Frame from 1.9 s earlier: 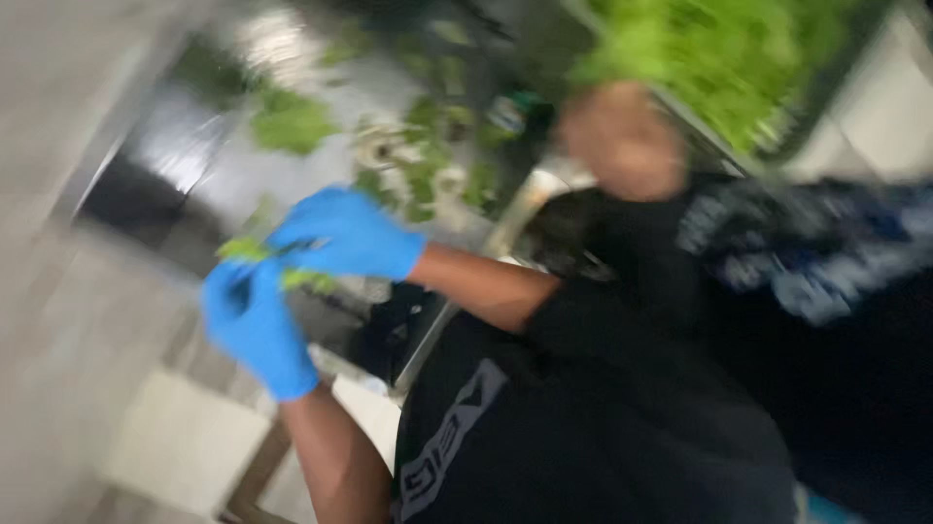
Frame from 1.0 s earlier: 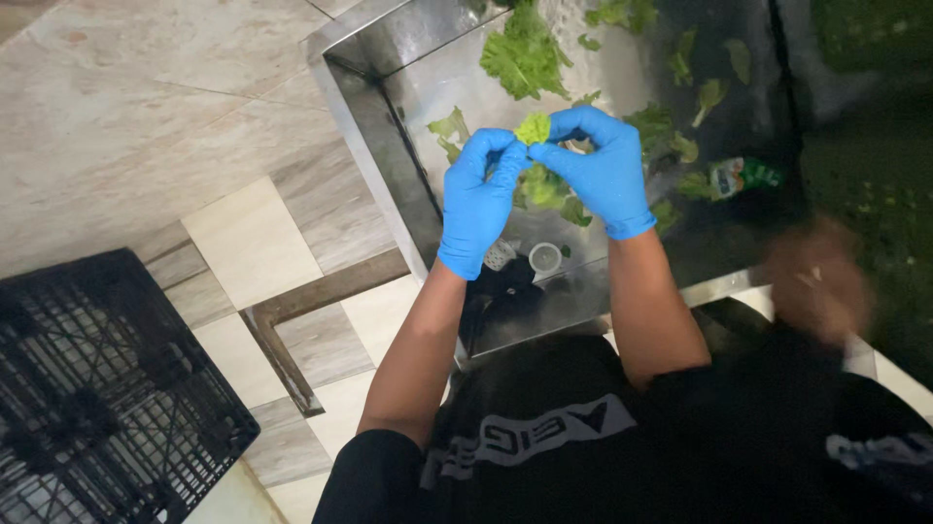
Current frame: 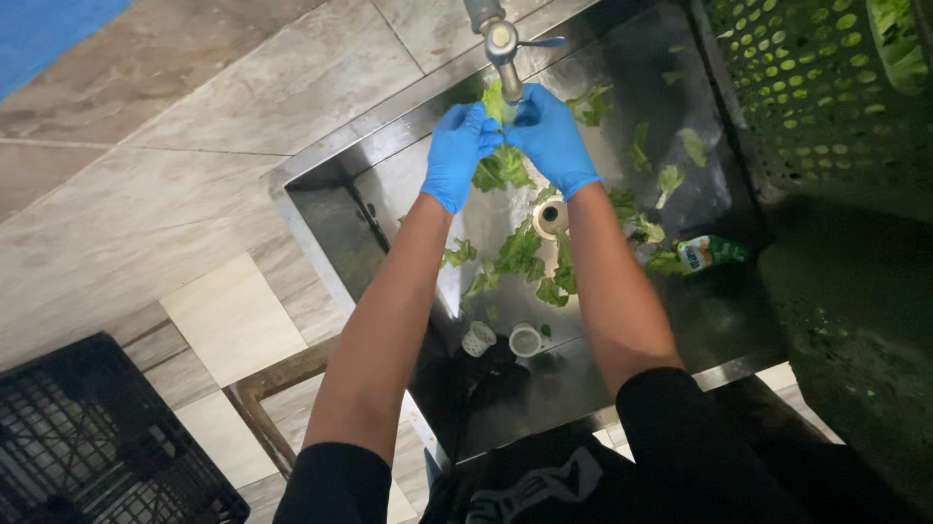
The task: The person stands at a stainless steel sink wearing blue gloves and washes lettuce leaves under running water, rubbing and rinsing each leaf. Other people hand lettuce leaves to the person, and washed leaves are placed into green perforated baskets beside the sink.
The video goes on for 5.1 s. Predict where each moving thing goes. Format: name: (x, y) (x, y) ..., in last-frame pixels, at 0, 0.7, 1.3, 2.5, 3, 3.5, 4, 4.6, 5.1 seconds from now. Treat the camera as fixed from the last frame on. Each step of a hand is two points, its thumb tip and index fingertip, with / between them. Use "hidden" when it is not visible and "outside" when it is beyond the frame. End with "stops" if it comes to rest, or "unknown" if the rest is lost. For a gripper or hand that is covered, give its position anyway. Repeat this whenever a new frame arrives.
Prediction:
small pale green lettuce leaf: (497, 102) (529, 97) (487, 60) (695, 157) hidden hidden hidden hidden hidden
large ruffled lettuce leaf: (503, 169) (503, 169) (503, 169) (503, 169) (503, 169) (488, 151) (528, 240) (491, 352) (449, 221)
left hand: (480, 101)/(491, 107) (523, 138)/(518, 119) (496, 90)/(487, 72) (417, 264)/(408, 246) (410, 304)/(406, 294) (417, 326)/(417, 314) (434, 314)/(436, 303) (449, 373)/(462, 342) (437, 246)/(448, 238)
right hand: (494, 126)/(497, 88) (517, 55)/(535, 80) (504, 72)/(500, 60) (760, 166)/(774, 132) (535, 158)/(533, 148) (479, 158)/(489, 145) (535, 222)/(529, 213) (497, 348)/(501, 328) (445, 269)/(457, 253)

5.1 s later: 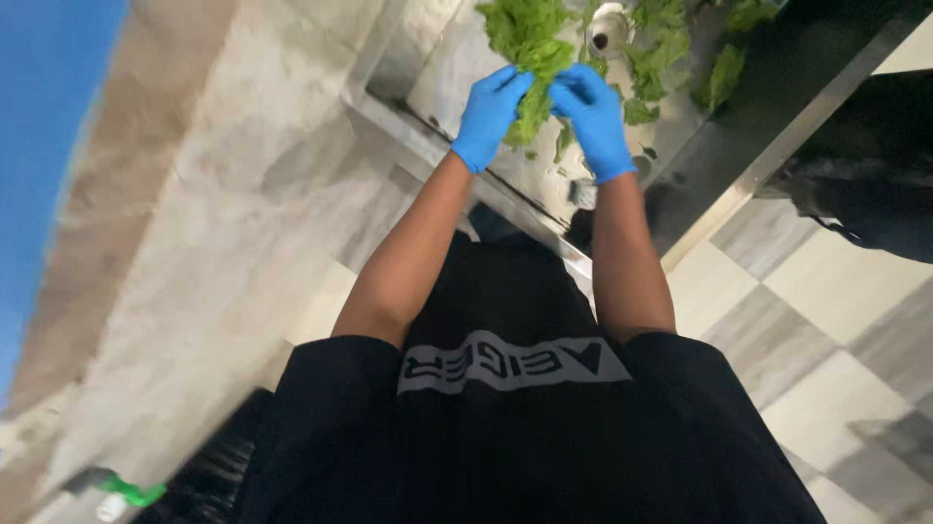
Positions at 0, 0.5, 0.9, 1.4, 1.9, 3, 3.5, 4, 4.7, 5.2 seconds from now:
large ruffled lettuce leaf: (531, 47) outside outside outside outside hidden hidden hidden hidden hidden
left hand: (534, 67)/(538, 62) outside outside outside outside outside outside outside outside outside
right hand: (553, 83)/(555, 65) outside outside outside outside unknown

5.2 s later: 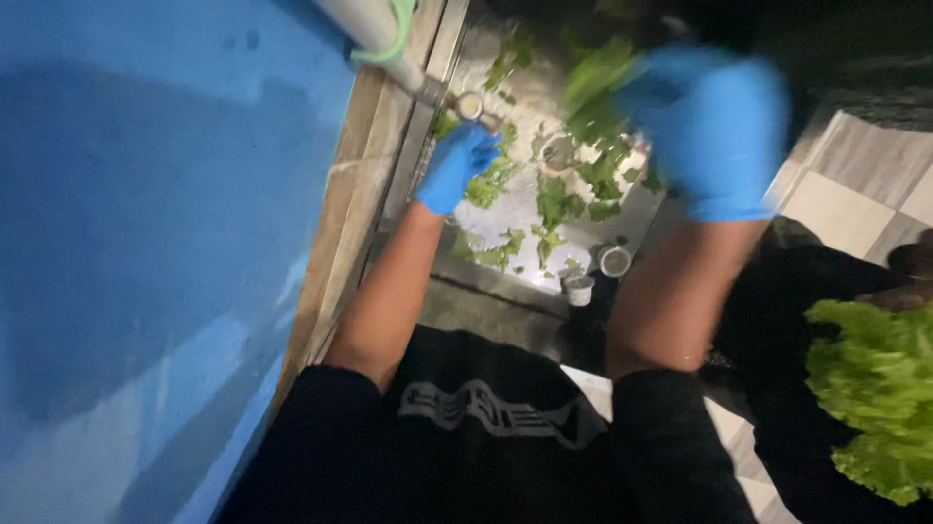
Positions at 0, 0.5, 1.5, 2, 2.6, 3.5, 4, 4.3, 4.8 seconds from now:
long-stemmed lettuce leaf: hidden (493, 154) (485, 145) (483, 157) (499, 138) (500, 148) (573, 82) hidden hidden
green lettuce leaf: hidden hidden hidden hidden hidden hidden (495, 171) (495, 171) (483, 138)
left hand: (484, 121)/(492, 119) (472, 135)/(478, 143) (473, 166)/(478, 162) (482, 166)/(471, 156) (479, 116)/(478, 103) (474, 129)/(474, 110) (485, 122)/(485, 120) (455, 131)/(457, 127) (446, 169)/(451, 163)

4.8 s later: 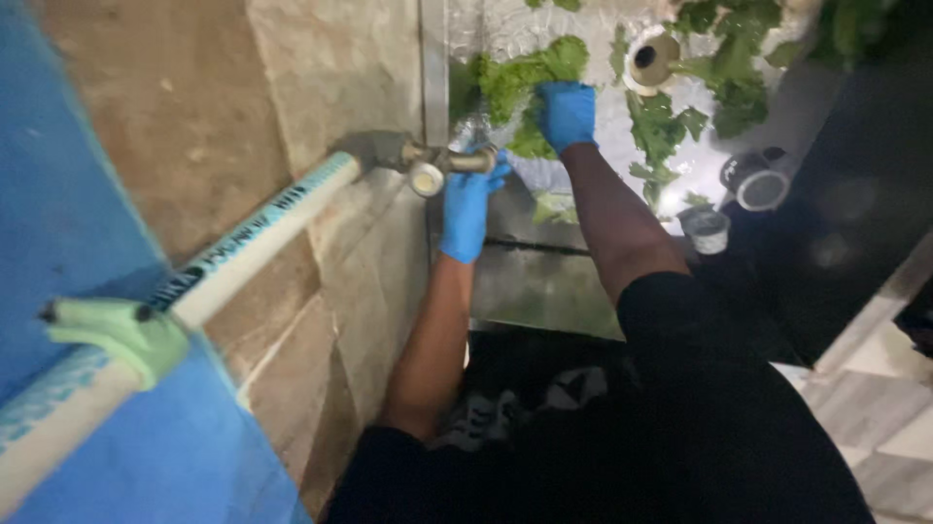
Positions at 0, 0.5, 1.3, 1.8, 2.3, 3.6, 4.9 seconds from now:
green lettuce leaf: (522, 99) (550, 115) (531, 115) (571, 147) hidden hidden hidden
left hand: (488, 150)/(496, 136) (570, 118)/(563, 121) (507, 87)/(505, 78) (514, 106)/(529, 95) (493, 141)/(507, 125) (513, 170)/(524, 165) (527, 192)/(533, 190)
right hand: (525, 99)/(525, 77) (567, 150)/(562, 136) (528, 114)/(537, 98) (621, 108)/(620, 82) (588, 0)/(605, 3) (554, 184)/(560, 162) (525, 176)/(550, 160)

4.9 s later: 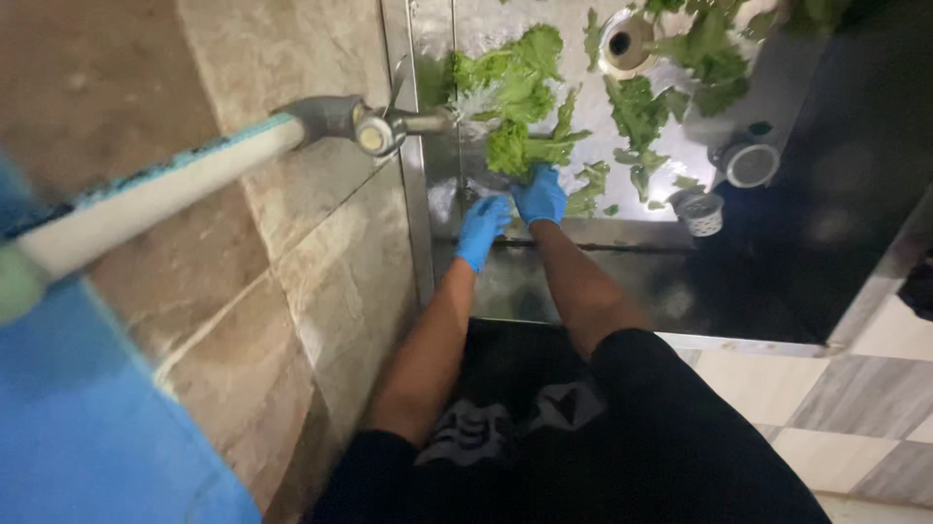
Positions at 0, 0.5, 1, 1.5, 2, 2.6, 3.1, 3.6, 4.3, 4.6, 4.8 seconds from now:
frilly green lettuce leaf: (519, 148) (506, 138) (478, 109) (463, 131) (429, 108) (466, 144) (450, 188) hidden hidden hidden hidden
green lettuce leaf: hidden hidden hidden hidden hidden hidden hidden (535, 152) (531, 131) (513, 89) (500, 89)
left hand: (507, 182)/(514, 181) (514, 161)/(524, 158) (509, 60)/(511, 86) (451, 69)/(448, 51) (422, 60)/(475, 28) (482, 57)/(502, 31) (480, 38)/(493, 26) (467, 139)/(487, 124) (495, 167)/(511, 160) (511, 68)/(516, 85) (476, 53)/(486, 53)
right hand: (503, 166)/(528, 148) (541, 139)/(529, 139) (518, 102)/(509, 110) (492, 65)/(491, 43) (478, 119)/(452, 78) (521, 130)/(534, 131) (608, 92)/(619, 64) outside (533, 138)/(532, 134) (494, 101)/(483, 113) (479, 64)/(477, 97)

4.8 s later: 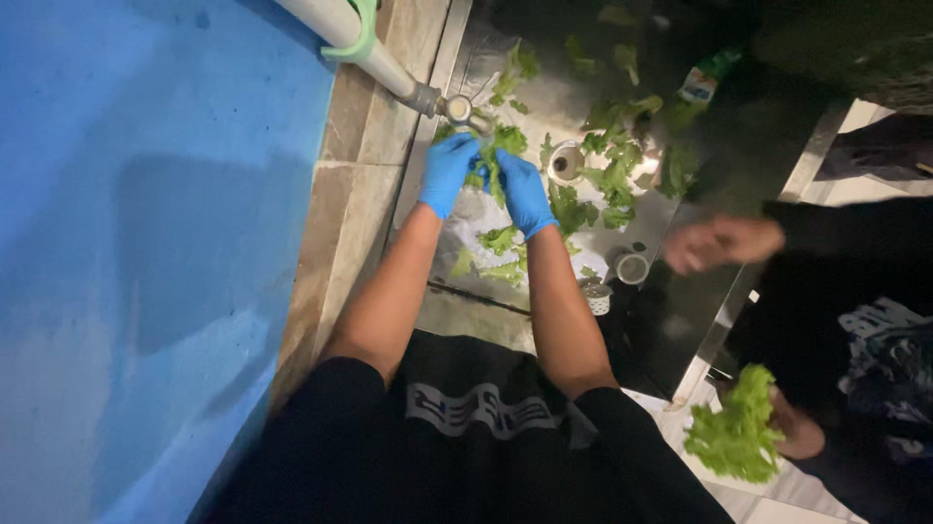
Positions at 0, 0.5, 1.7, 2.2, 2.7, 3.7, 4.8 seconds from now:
green lettuce leaf: hidden hidden (503, 153) (503, 153) (503, 153) (495, 155) (476, 134)
left hand: (486, 124)/(492, 128) (486, 119)/(499, 119) (483, 162)/(489, 158) (454, 236)/(462, 234) (446, 227)/(459, 217) (486, 139)/(492, 115) (468, 124)/(460, 99)
right hand: (491, 129)/(480, 151) (489, 142)/(498, 139) outside (514, 154)/(515, 153) (502, 198)/(504, 202) (514, 200)/(505, 180) (457, 141)/(466, 146)

